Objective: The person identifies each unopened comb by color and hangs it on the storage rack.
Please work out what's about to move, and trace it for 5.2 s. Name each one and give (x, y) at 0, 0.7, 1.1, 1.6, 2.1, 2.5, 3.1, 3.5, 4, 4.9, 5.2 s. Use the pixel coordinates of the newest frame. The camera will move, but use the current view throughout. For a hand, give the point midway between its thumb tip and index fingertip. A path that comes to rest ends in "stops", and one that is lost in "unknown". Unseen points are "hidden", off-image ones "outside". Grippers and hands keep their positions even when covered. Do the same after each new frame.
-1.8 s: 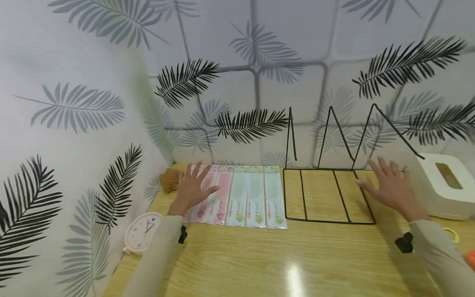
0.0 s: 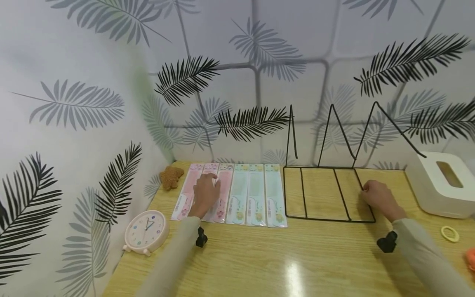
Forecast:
packaged pink comb: (187, 191) (187, 191) (189, 187) (191, 187) (197, 168) (214, 152) (259, 156) (289, 170) (328, 193) (345, 197) (343, 193)
left hand: (222, 177) (196, 183) (193, 186) (192, 182) (197, 165) (211, 157) (248, 165) (274, 178) (307, 198) (324, 201) (323, 196)

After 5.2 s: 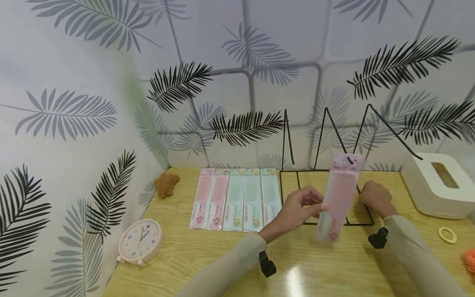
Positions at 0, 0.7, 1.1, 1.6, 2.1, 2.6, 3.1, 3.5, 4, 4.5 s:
packaged pink comb: (339, 197) (327, 158) (321, 145) stops
packaged pink comb: (202, 197) (202, 197) (202, 197) (202, 197) (202, 197) (202, 197) (203, 197) (203, 198) (199, 195) (202, 181)
left hand: (320, 200) (311, 164) (306, 155) (288, 169) (251, 176) (212, 176) (204, 186) (205, 191) (202, 190) (202, 176)

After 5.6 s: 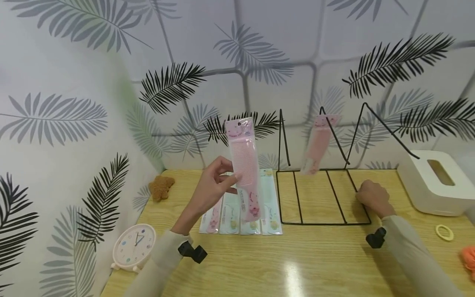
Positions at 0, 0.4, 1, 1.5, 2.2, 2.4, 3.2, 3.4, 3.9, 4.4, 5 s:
packaged pink comb: (244, 169) (269, 179) (310, 199) (324, 205) (339, 204) (339, 203) (330, 179) (327, 170) (322, 157) stops
left hand: (239, 171) (259, 181) (295, 199) (309, 204) (322, 203) (322, 201) (317, 177) (315, 169) (311, 158) (298, 168) (279, 179)

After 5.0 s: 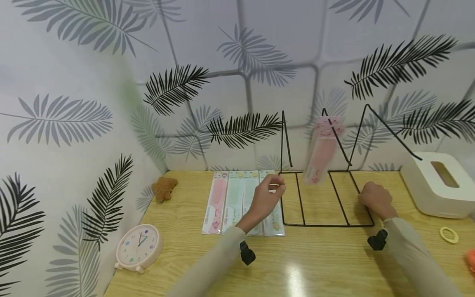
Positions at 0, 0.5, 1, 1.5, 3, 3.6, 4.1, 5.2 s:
packaged pink comb: (215, 202) (215, 202) (215, 202) (214, 202) (228, 165) (274, 181) (307, 198) (342, 203)
left hand: (282, 180) (243, 176) (217, 185) (216, 197) (227, 169) (267, 183) (293, 200) (326, 203)

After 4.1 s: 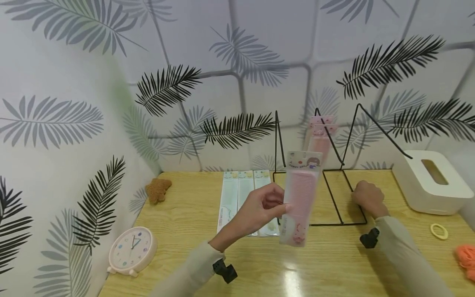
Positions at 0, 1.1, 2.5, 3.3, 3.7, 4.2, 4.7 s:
packaged pink comb: (300, 198) (335, 202) (321, 169) (319, 166) stops
left hand: (287, 200) (320, 203) (310, 170) (298, 177) (283, 182) (243, 183) (230, 195)

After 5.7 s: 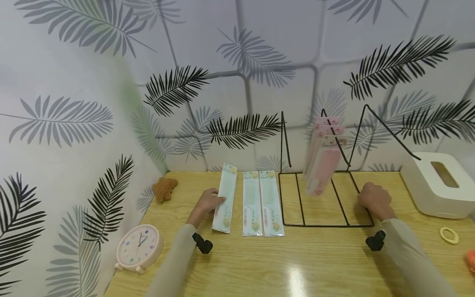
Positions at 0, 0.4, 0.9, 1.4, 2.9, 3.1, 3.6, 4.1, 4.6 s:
packaged mint green comb: (225, 198) (230, 185) (238, 178) (248, 176) (280, 191) (283, 195) (286, 201) (284, 179) (280, 156)
left hand: (226, 192) (231, 185) (238, 175) (245, 173) (269, 193) (272, 197) (275, 200) (275, 178) (273, 157)

